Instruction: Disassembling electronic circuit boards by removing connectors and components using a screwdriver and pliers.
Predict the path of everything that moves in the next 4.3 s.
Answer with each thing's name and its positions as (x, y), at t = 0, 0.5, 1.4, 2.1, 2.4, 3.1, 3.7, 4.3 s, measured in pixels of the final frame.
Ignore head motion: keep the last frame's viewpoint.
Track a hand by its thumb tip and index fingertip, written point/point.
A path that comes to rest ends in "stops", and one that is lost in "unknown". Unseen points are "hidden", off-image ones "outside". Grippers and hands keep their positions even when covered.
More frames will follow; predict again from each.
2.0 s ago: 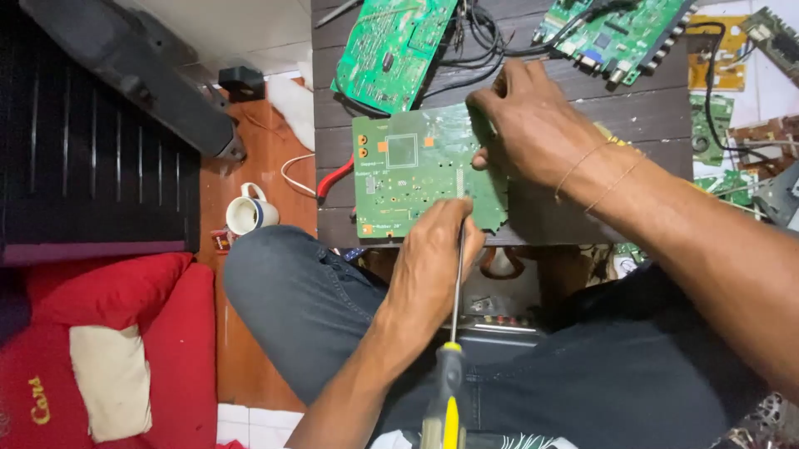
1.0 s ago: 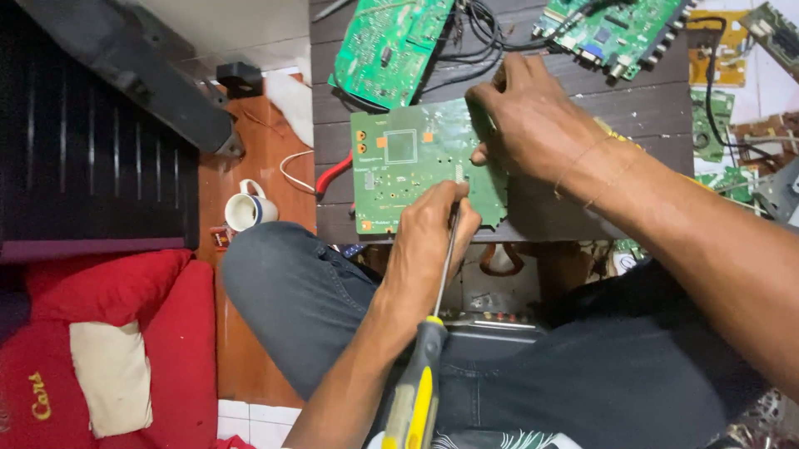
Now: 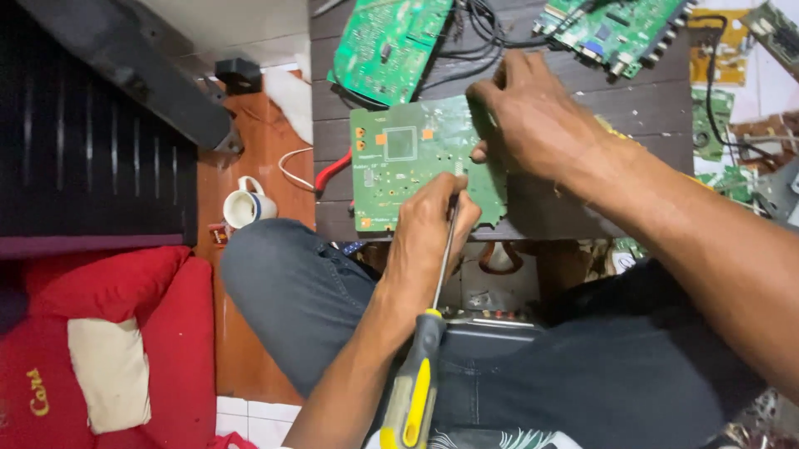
yellow and gray screwdriver: (434, 306) (443, 326) (449, 329) (452, 338) (452, 337) (455, 330) (446, 333) (452, 330)
left hand: (466, 202)/(464, 188) (467, 214)/(464, 197) (466, 216)/(467, 196) (466, 226)/(467, 203) (467, 223)/(469, 202) stops

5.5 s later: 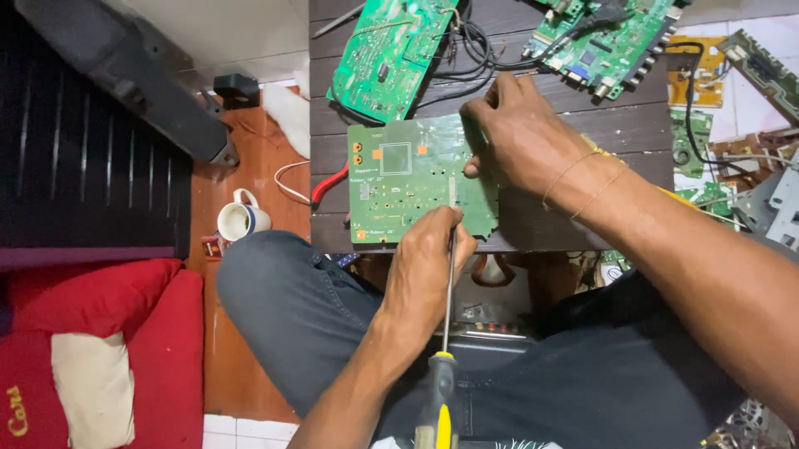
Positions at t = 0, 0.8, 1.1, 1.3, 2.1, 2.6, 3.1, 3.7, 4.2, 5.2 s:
yellow and gray screwdriver: (444, 345) (443, 333) (442, 340) (438, 315) (259, 340) (212, 305) (236, 310) (306, 349) (321, 350) (290, 285)
left hand: (462, 236)/(458, 218) (470, 235)/(462, 218) (464, 234)/(460, 216) (454, 209)/(450, 196) (373, 220)/(372, 204) (359, 228)/(366, 236) (399, 252)/(399, 270) (419, 237)/(437, 228) (433, 243)/(443, 245) (279, 109)/(325, 101)
right hand: (468, 165)/(467, 110) (469, 170)/(470, 113) (469, 170)/(468, 111) (468, 173)/(466, 114) (504, 90)/(518, 89) (508, 97)/(522, 111) (482, 284)/(473, 262) (539, 142)/(555, 141) (486, 174)/(490, 105) (481, 173)/(492, 95)

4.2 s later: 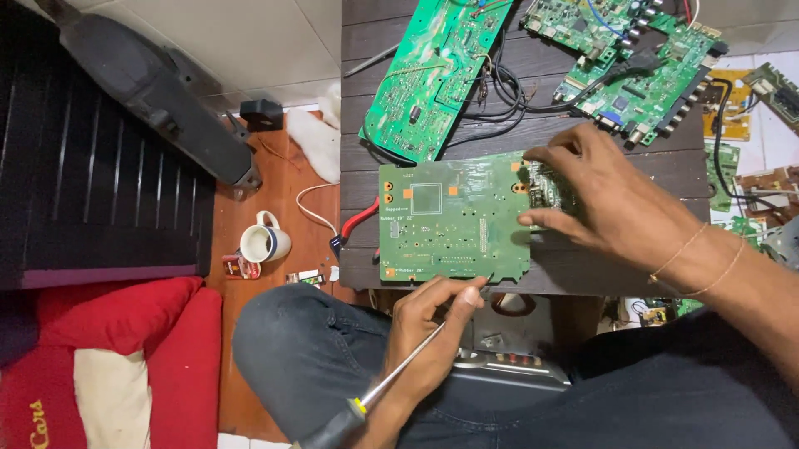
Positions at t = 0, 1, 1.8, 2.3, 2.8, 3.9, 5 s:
yellow and gray screwdriver: (362, 402) (340, 346) (372, 340) (385, 337) (437, 340) (550, 235) (541, 227)
green circuit board with cutouts and blue VGA port: (644, 87) (644, 87) (648, 85) (692, 73) (669, 90) (600, 78) (582, 60)
green circuit board with yellow stripe and wires: (587, 22) (587, 22) (587, 22) (587, 22) (587, 22) (587, 22) (659, 27)
left hand: (476, 296)/(483, 295) (340, 177)/(376, 157) (418, 177)/(432, 146) (438, 176)/(440, 150) (504, 195)/(495, 166) (539, 114)/(524, 107) (526, 112)/(508, 107)
right hand: (528, 222)/(534, 152) (519, 216)/(533, 138) (666, 91)/(717, 80) (749, 46)/(790, 25) (727, 51)/outside (708, 29)/(699, 33) (668, 106)/(658, 66)

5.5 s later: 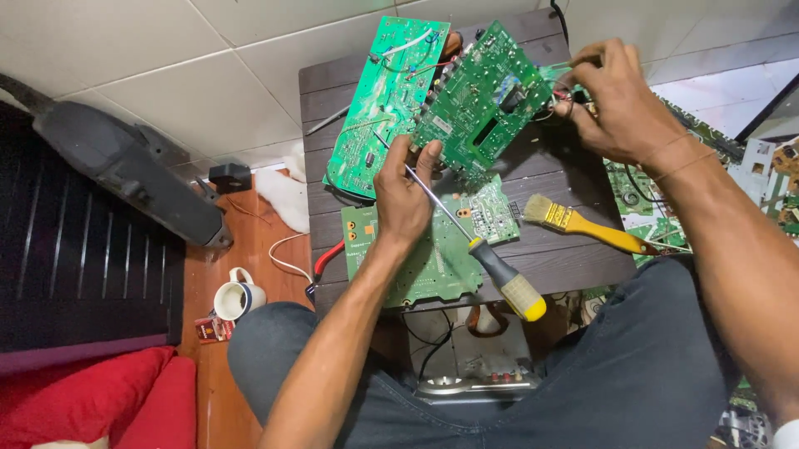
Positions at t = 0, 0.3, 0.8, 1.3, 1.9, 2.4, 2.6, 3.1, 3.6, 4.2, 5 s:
yellow and gray screwdriver: (472, 239) (426, 229) (345, 275) (293, 252) (302, 253) (312, 253) (314, 254) (320, 256) (360, 248) (352, 236) (289, 322)
green circuit board with cutouts and blue VGA port: (482, 100) (479, 94) (447, 97) (406, 150) (407, 157) (407, 154) (409, 154) (410, 154) (408, 165) (396, 170) (396, 167)
green circuit board with yellow stripe and wires: (549, 85) (576, 84) (546, 155) (507, 219) (513, 229) (511, 234) (511, 236) (509, 236) (504, 252) (476, 267) (467, 248)
left hand: (439, 147)/(423, 161) (423, 142)/(419, 164) (382, 146)/(398, 138) (350, 153)/(355, 163) (352, 161)/(355, 173) (353, 162)/(356, 177) (355, 163)/(357, 175) (355, 164)/(357, 175) (350, 164)/(353, 157) (330, 148)/(340, 137) (362, 196)/(369, 161)
right hand: (565, 102)/(568, 91) (577, 92)/(585, 78) (568, 80)/(577, 98) (505, 149)/(506, 162) (513, 146)/(524, 174) (515, 146)/(516, 173) (515, 147)/(517, 173) (517, 146)/(516, 169) (508, 156)/(517, 184) (487, 184)/(482, 201) (494, 180)/(488, 174)

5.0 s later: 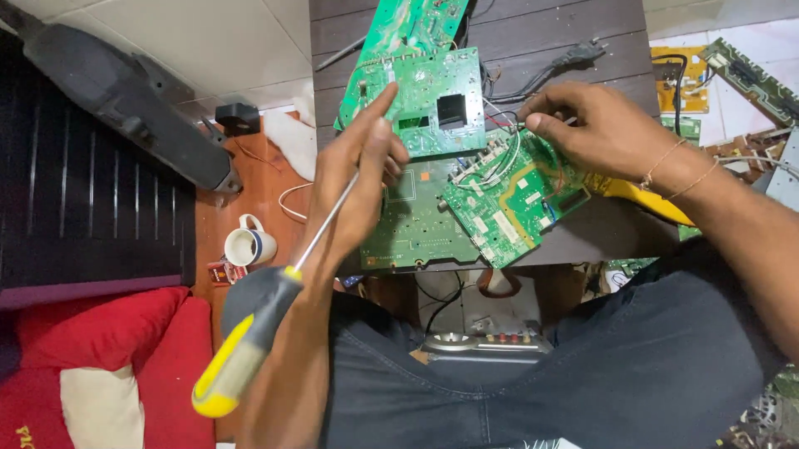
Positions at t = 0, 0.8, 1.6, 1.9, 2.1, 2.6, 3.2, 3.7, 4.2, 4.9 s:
yellow and gray screwdriver: (296, 268) (308, 349) (323, 308) (352, 310) (379, 347) (418, 382) (426, 377) (426, 369) (428, 359) (426, 348)
green circuit board with yellow stripe and wires: (514, 193) (508, 195) (500, 206) (500, 202) (501, 203) (501, 205) (512, 206) stops
left hand: (384, 129)/(395, 89) (373, 223)/(396, 208) (453, 221)/(473, 234) (463, 241)/(473, 231) (472, 252)/(472, 254) (473, 254)/(471, 244) (481, 250)/(483, 233) (475, 239)/(476, 221) (470, 231)/(469, 217) (469, 226)/(468, 213)
right hand: (538, 125)/(530, 120) (523, 167)/(527, 114) (491, 200)/(491, 141) (490, 208)/(485, 124) (493, 214)/(484, 124) (485, 208)/(453, 145) (503, 203)/(468, 164) (497, 190)/(468, 163) stops

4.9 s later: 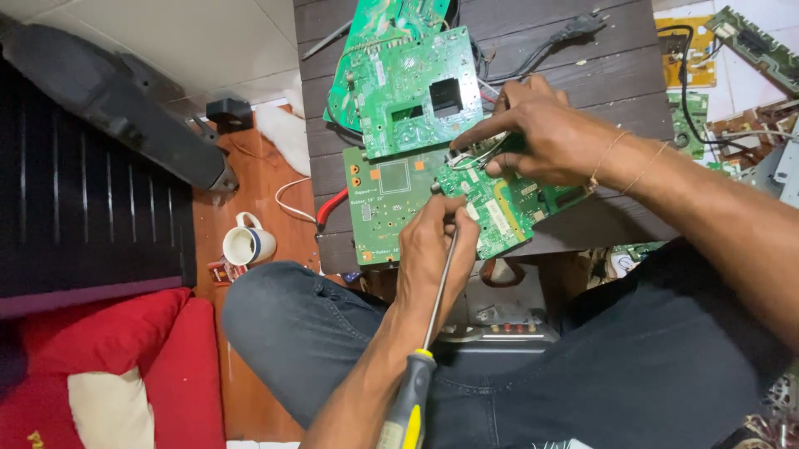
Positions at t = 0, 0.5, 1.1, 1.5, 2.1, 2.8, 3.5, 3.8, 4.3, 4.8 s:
left hand: (465, 218)/(463, 204) (464, 217)/(464, 205) (466, 217)/(463, 205) (467, 215)/(462, 204) (464, 209)/(460, 202) stops

